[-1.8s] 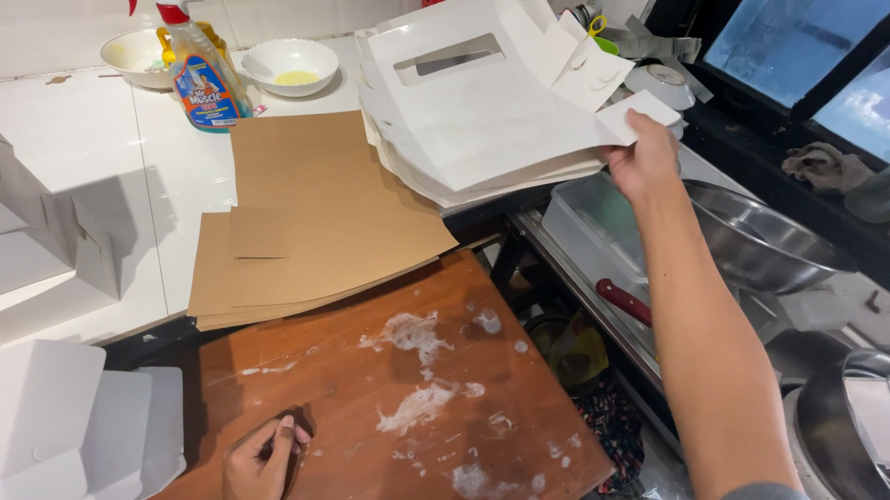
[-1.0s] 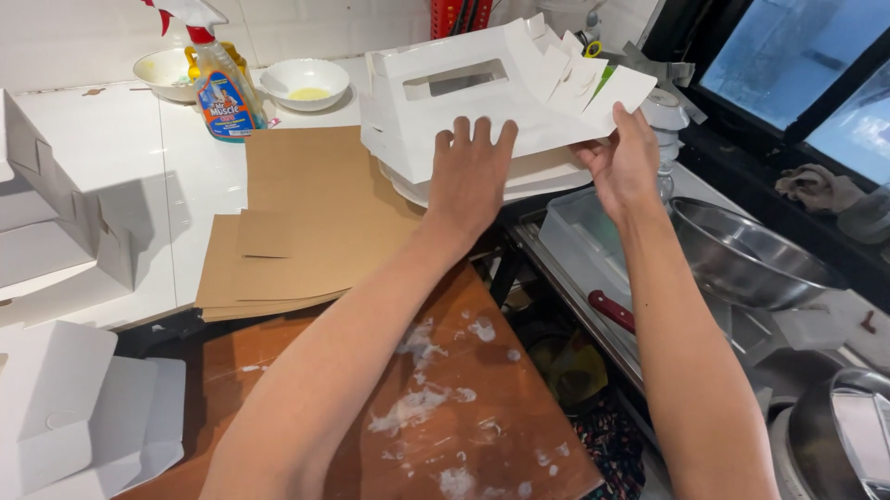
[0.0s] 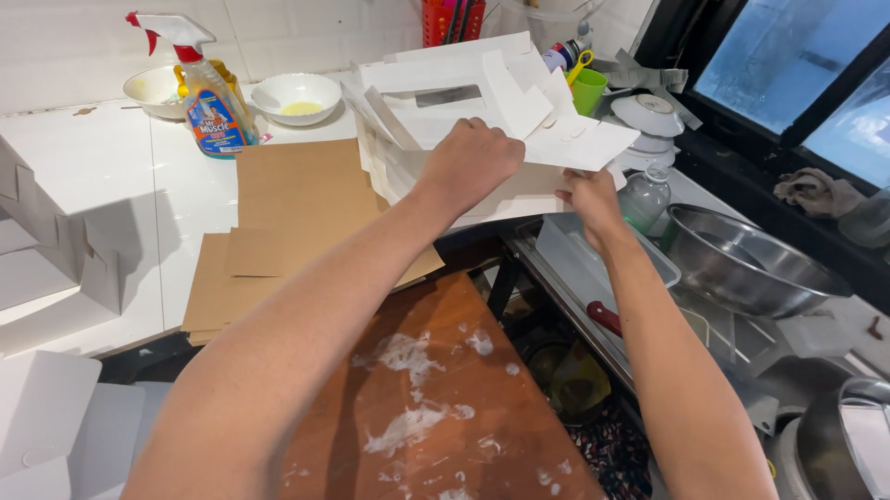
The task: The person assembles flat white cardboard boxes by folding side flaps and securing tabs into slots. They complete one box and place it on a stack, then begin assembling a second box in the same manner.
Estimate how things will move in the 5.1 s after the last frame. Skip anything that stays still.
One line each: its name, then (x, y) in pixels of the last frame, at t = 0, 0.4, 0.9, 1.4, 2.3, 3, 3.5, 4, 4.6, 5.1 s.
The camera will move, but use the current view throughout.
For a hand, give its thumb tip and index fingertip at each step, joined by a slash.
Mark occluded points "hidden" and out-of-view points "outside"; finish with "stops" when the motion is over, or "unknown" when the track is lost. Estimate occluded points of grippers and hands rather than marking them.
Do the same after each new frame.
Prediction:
white cardboard box with window: (473, 106) (473, 107) (472, 140) (467, 142) (457, 142) (462, 141) (464, 139) (454, 116) (507, 34) (536, 232)
left hand: (484, 160)/(486, 166) (483, 170)/(486, 177) (461, 238)/(499, 209) (493, 248)/(494, 219) (538, 150)/(536, 157) (553, 163)/(544, 163) (559, 225)/(545, 200) (510, 166)/(527, 155) (487, 14)/outside unknown
right hand: (564, 177)/(584, 148) (554, 183)/(570, 158) (607, 154)/(592, 158) (575, 172)/(561, 158) (559, 158)/(556, 157) (586, 149)/(576, 150) (594, 155)/(585, 158) (611, 130)/(584, 135) (479, 262)/(469, 223) (614, 298)/(543, 311)

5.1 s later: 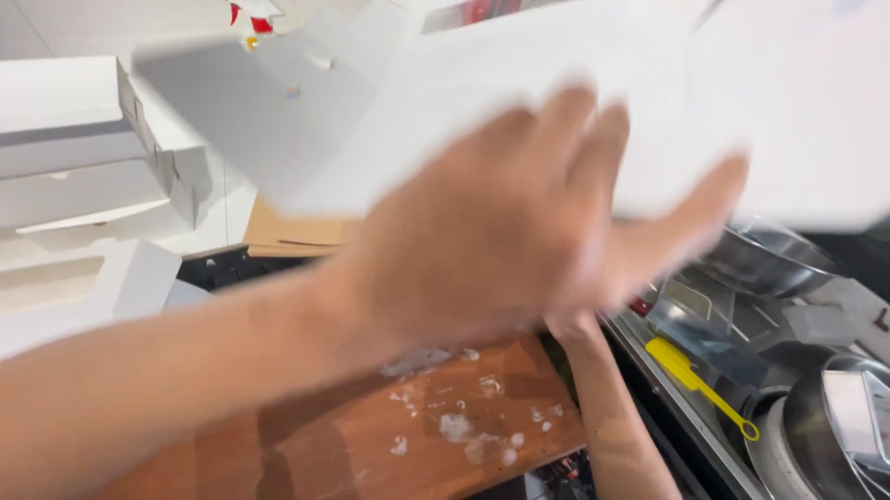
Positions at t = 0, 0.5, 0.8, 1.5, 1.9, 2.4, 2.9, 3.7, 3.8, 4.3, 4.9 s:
white cardboard box with window: (542, 90) (421, 478) (364, 433) (351, 423) (351, 423) (359, 421) (358, 402) (342, 408) (338, 409) (357, 406) (373, 429)
left hand: (578, 337)/(804, 410) outside outside outside outside/(411, 495) (238, 409)/(252, 412) (250, 442)/(256, 441) (233, 389)/(243, 384) (242, 404)/(242, 388) (250, 452)/(261, 398) (283, 475)/(264, 426)
right hand: (592, 150)/(545, 156) (521, 422)/(495, 421) (521, 402)/(501, 376) (500, 415)/(486, 397) (462, 377)/(460, 356) (445, 357)/(441, 357) (448, 387)/(449, 384) (426, 396)/(427, 395) (428, 396)/(432, 384) (443, 376)/(446, 373) (462, 414)/(464, 423)

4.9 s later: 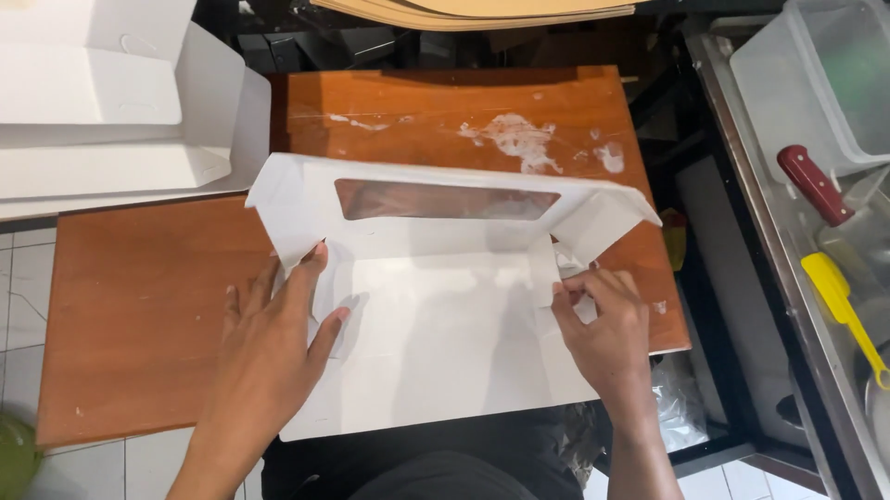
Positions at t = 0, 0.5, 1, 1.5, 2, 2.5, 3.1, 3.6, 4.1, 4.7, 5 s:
left hand: (338, 314)/(316, 253) (515, 343)/(517, 315) (560, 274)/(542, 269) (560, 265)/(546, 259) (559, 277)/(549, 269) (564, 273)/(550, 266) (552, 271)/(544, 265) (553, 274)/(546, 267) (566, 276)/(558, 267) (570, 287)/(563, 271) (569, 286)/(565, 267)
right hand: (558, 289)/(559, 301) (552, 295)/(559, 305) (555, 299)/(560, 285) (601, 272)/(587, 234) (587, 265)/(586, 242) (575, 267)/(585, 240) (566, 256)/(581, 227) (568, 258)/(582, 232) (568, 265)/(586, 238) (579, 261)/(595, 239) (577, 262)/(594, 241)

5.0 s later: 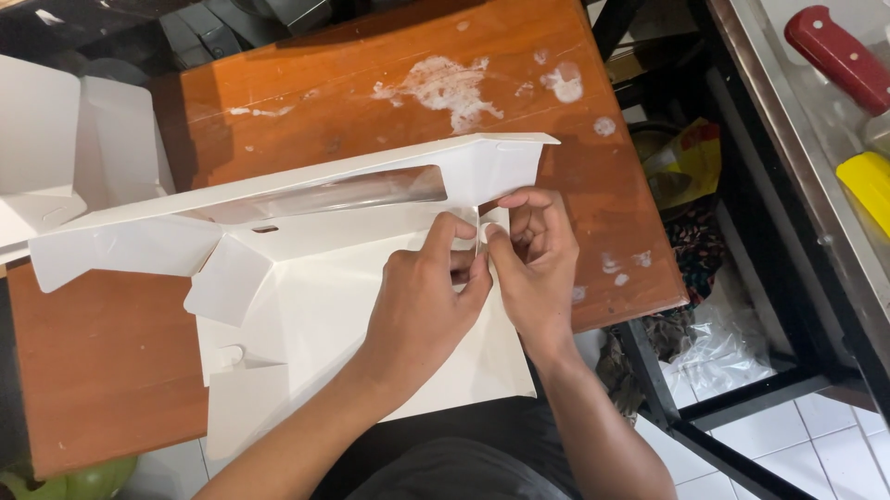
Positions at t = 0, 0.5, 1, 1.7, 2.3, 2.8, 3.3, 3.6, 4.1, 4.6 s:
white cardboard box with window: (337, 275) (340, 262) (348, 269) (349, 264) (352, 260) (354, 258) (345, 267) (342, 268) (338, 267) (342, 256)
left hand: (480, 262)/(473, 239) (469, 241)/(466, 227) (484, 253)/(479, 238) (481, 249)/(482, 236) (493, 249)/(492, 237) (496, 255)/(489, 232) (490, 260)/(485, 236) (489, 262)/(484, 237) (488, 261)/(482, 242) (479, 247)/(476, 228)
right hand: (493, 229)/(504, 202) (494, 231)/(506, 202) (499, 235)/(510, 209) (503, 231)/(519, 204) (505, 232)/(520, 205) (498, 233)/(521, 210) (492, 226)/(497, 221) (495, 234)/(495, 234) (485, 223)/(483, 229) (490, 235)/(495, 248)

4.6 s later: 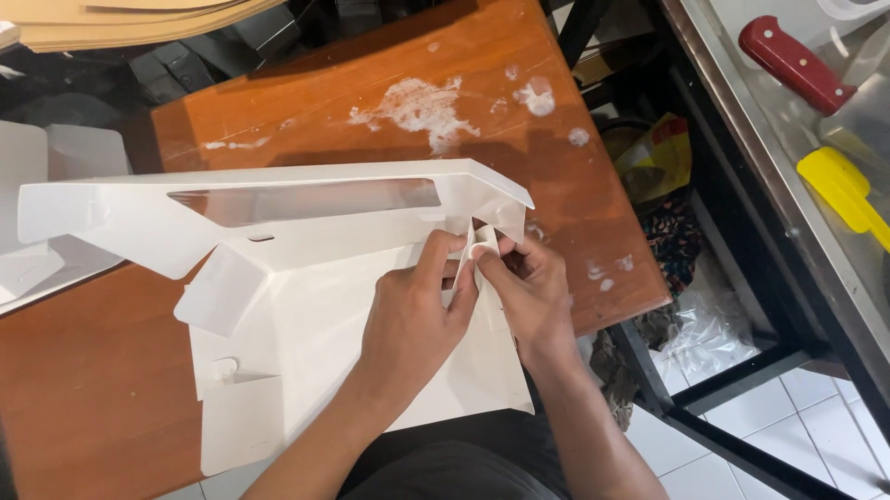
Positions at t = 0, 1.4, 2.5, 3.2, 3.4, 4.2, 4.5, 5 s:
white cardboard box with window: (334, 289) (336, 287) (344, 281) (346, 261) (349, 261) (377, 240) (414, 208) (312, 243)
left hand: (469, 269)/(464, 252) (480, 257)/(476, 241) (479, 267)/(470, 246) (456, 238)/(460, 235) (450, 236)/(461, 240) (468, 236)/(459, 271) (211, 398)/(213, 433) (202, 299)/(216, 316)
right hand: (478, 255)/(484, 267) (481, 242)/(476, 244) (469, 235)/(473, 237) (480, 245)/(476, 238) (464, 254)/(469, 255) (471, 241)/(490, 234) (490, 195)/(505, 198) (374, 236)/(400, 263)

